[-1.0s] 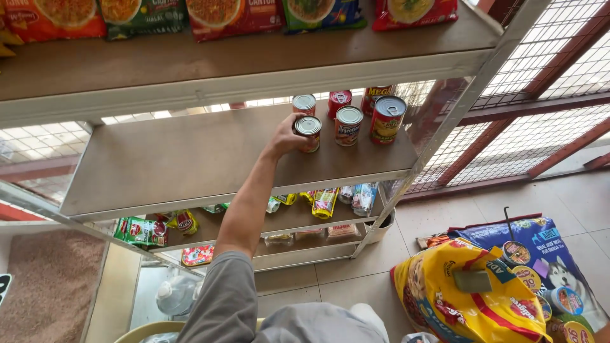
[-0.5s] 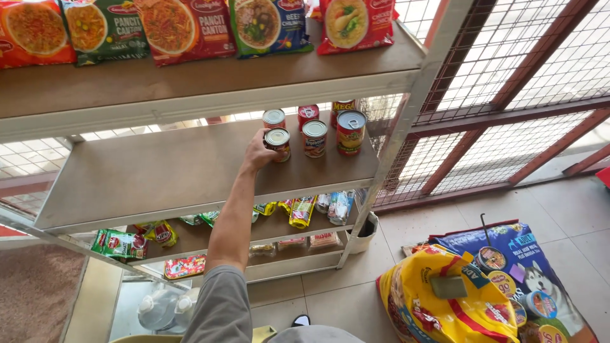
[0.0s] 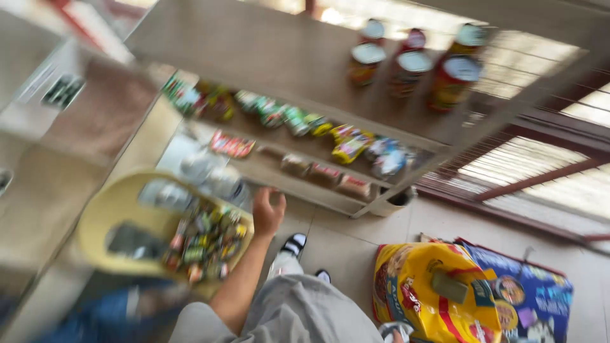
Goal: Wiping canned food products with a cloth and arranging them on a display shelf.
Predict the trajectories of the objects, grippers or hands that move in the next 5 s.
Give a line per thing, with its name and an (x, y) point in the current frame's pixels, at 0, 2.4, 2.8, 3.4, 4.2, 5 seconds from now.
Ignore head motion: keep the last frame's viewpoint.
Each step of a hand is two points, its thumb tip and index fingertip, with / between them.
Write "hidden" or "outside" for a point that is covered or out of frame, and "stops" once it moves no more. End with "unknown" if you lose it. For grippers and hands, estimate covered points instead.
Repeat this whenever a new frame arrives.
blue and red corned beef can: hidden (277, 256) (340, 256) (342, 250) (319, 244) (297, 233)
gray and white cloth: (396, 333) hidden hidden (355, 254) (344, 245) (318, 219)
left hand: (284, 196)/(278, 191) (264, 255)/(278, 219) (334, 235)/(355, 249) (344, 228)/(354, 237) (332, 215)/(344, 228) (303, 202)/(318, 216)

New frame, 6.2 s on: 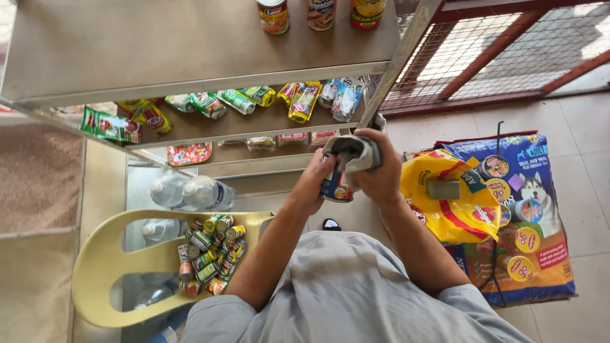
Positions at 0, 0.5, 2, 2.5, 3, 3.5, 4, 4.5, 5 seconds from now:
gray and white cloth: (356, 155) (347, 156) (254, 149) (257, 147) (261, 158) (282, 160) (290, 160) (312, 167) (331, 178)
left hand: (330, 156)/(335, 148) (318, 160)/(340, 159) (254, 143)/(267, 139) (262, 146)/(270, 143) (283, 154)/(292, 151) (287, 183)/(291, 149) (297, 184)/(296, 154) (328, 190)/(324, 167) (345, 185)/(332, 162)
right hand: (341, 167)/(353, 132) (343, 173)/(339, 143) (246, 170)/(263, 121) (250, 162)/(269, 124) (259, 176)/(264, 139) (283, 181)/(279, 155) (292, 173)/(286, 149) (315, 180)/(310, 159) (333, 189)/(326, 171)

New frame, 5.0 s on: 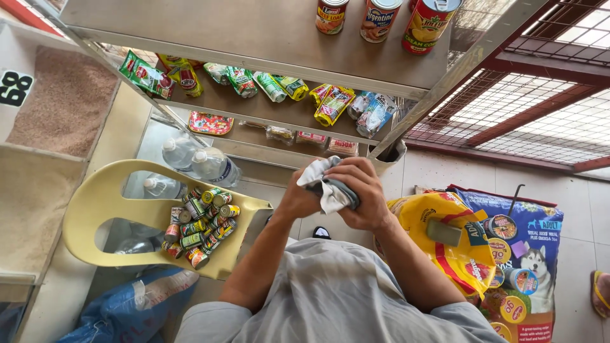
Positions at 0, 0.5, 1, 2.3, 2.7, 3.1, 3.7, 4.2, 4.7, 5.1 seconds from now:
short orange and dark labeled can: (331, 14) (331, 14) (331, 14) (331, 14) (322, 19) (298, 4) outside outside stops
Argentina brand can: (379, 19) (379, 19) (379, 19) (379, 19) (379, 19) (379, 19) (379, 19) (379, 19) (369, 8) (365, 15)
blue and red corned beef can: hidden hidden hidden (339, 127) (353, 126) (377, 144) (383, 140) (413, 143) (425, 146) (398, 120)
gray and white cloth: (329, 186) (344, 186) (339, 184) (342, 145) (353, 142) (365, 165) (372, 162) (404, 165) (429, 163) (399, 141)
left hand: (342, 197)/(336, 171) (351, 199)/(348, 165) (348, 191)/(351, 162) (341, 99)/(356, 78) (339, 41)/outside (303, 18)/(294, 3) (303, 1)/outside (344, 3)/outside (357, 20)/(362, 4) (373, 35)/outside
right hand: (328, 196)/(326, 177) (351, 200)/(341, 181) (345, 193)/(339, 175) (355, 132)/(347, 123) (389, 135)/(362, 112) (400, 160)/(386, 135) (407, 155)/(399, 134) (432, 157)/(426, 135) (445, 154)/(434, 134) (419, 128)/(410, 109)

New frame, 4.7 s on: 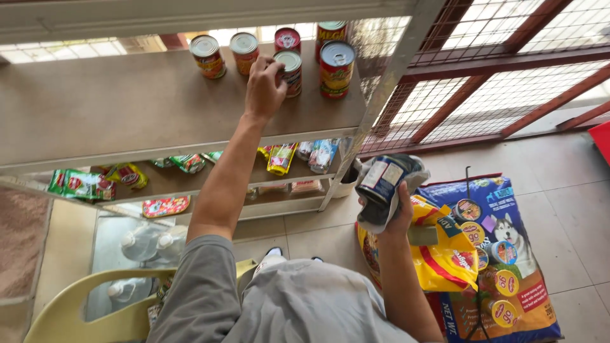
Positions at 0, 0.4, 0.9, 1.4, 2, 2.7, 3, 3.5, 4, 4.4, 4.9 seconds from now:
Argentina brand can: (289, 73) (288, 79) (164, 79) (169, 74) (171, 50) (165, 86) (165, 86) (165, 86) (166, 54) stops
blue and red corned beef can: (381, 180) (349, 165) (336, 155) (328, 166) (344, 174) (323, 227) (318, 221) (338, 221) (361, 222) (348, 217) (342, 217)
gray and white cloth: (391, 195) (357, 184) (342, 175) (333, 183) (349, 192) (341, 203) (333, 210) (348, 212) (364, 237) (353, 232) (347, 233)
left hand: (280, 79)/(281, 66) (299, 86)/(281, 53) (185, 86)/(172, 74) (195, 69)/(186, 64) (191, 60)/(174, 55) (325, 206)/(324, 203) (323, 210)/(319, 206) (283, 161)/(278, 159) (202, 70)/(161, 51) (201, 64)/(171, 54) (200, 66)/(169, 50)
right hand: (402, 184)/(386, 166) (370, 168)/(356, 151) (360, 153)/(345, 142) (349, 167)/(337, 153) (365, 179)/(355, 165) (326, 223)/(333, 195) (319, 243)/(325, 202) (360, 215)/(341, 209) (379, 226)/(377, 209) (366, 222)/(361, 207) (358, 222)/(354, 204)

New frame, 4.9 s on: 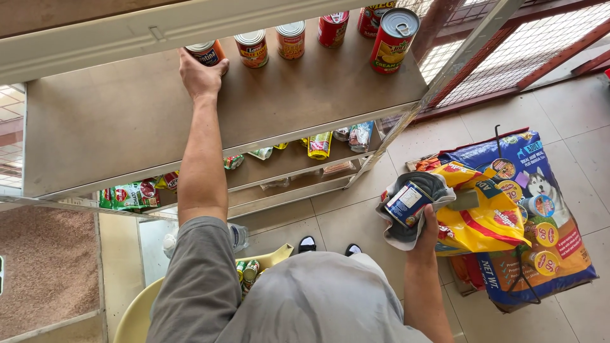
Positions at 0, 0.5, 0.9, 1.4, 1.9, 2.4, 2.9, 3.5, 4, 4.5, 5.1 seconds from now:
Argentina brand can: (206, 53) (201, 67) (201, 67) (201, 67) (201, 67) (201, 67) (201, 67) (201, 67) hidden hidden hidden
blue and red corned beef can: (407, 203) (387, 202) (363, 214) (388, 230) (372, 223) (353, 228) (360, 234) (325, 239) (370, 227) (408, 215) (414, 210)
gray and white cloth: (416, 218) (400, 194) (385, 201) (400, 199) (395, 197) (383, 225) (380, 236) (346, 239) (387, 216) (420, 187) (421, 175)
left hand: (227, 63)/(193, 49) (377, 190)/(360, 160) (354, 190)/(362, 195) (360, 214)/(384, 216) (358, 199)/(371, 199) (348, 201)/(369, 207) (357, 203)/(378, 219) (314, 210)/(340, 217) (359, 205)/(363, 187) (391, 191)/(401, 180) (428, 215)/(401, 187)
right hand: (429, 206)/(415, 188) (400, 190)/(394, 196) (375, 216)/(382, 186) (390, 215)/(393, 194) (379, 215)/(390, 179) (362, 244)/(388, 200) (347, 268)/(387, 210) (341, 281)/(349, 212) (376, 240)/(391, 192) (410, 209)/(423, 171) (415, 189)/(418, 163)

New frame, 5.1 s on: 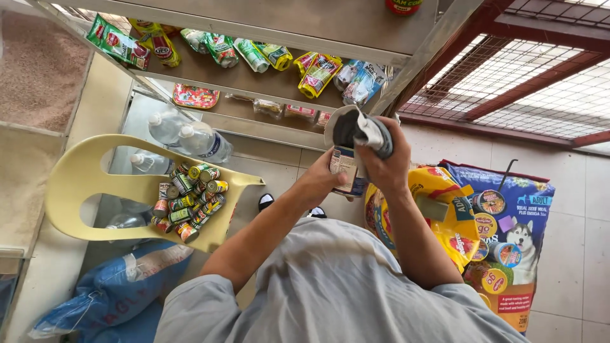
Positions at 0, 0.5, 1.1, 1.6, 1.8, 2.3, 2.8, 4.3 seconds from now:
blue and red corned beef can: (347, 171) (313, 146) (263, 109) (232, 101) (222, 99) (223, 106) hidden (291, 121)
gray and white cloth: (362, 132) (310, 152) (240, 153) (216, 136) (206, 136) (223, 136) (201, 127) (252, 155)
left hand: (352, 177)/(350, 147) (321, 159)/(308, 109) (275, 121)/(267, 87) (245, 126)/(236, 81) (234, 125)/(228, 79) (238, 122)/(227, 85) (227, 130)/(231, 95) (294, 136)/(298, 106)
right hand: (350, 145)/(365, 120) (308, 172)/(311, 134) (240, 174)/(245, 131) (210, 143)/(218, 112) (199, 144)/(210, 114) (211, 138)/(229, 116) (191, 138)/(203, 107) (243, 162)/(261, 133)

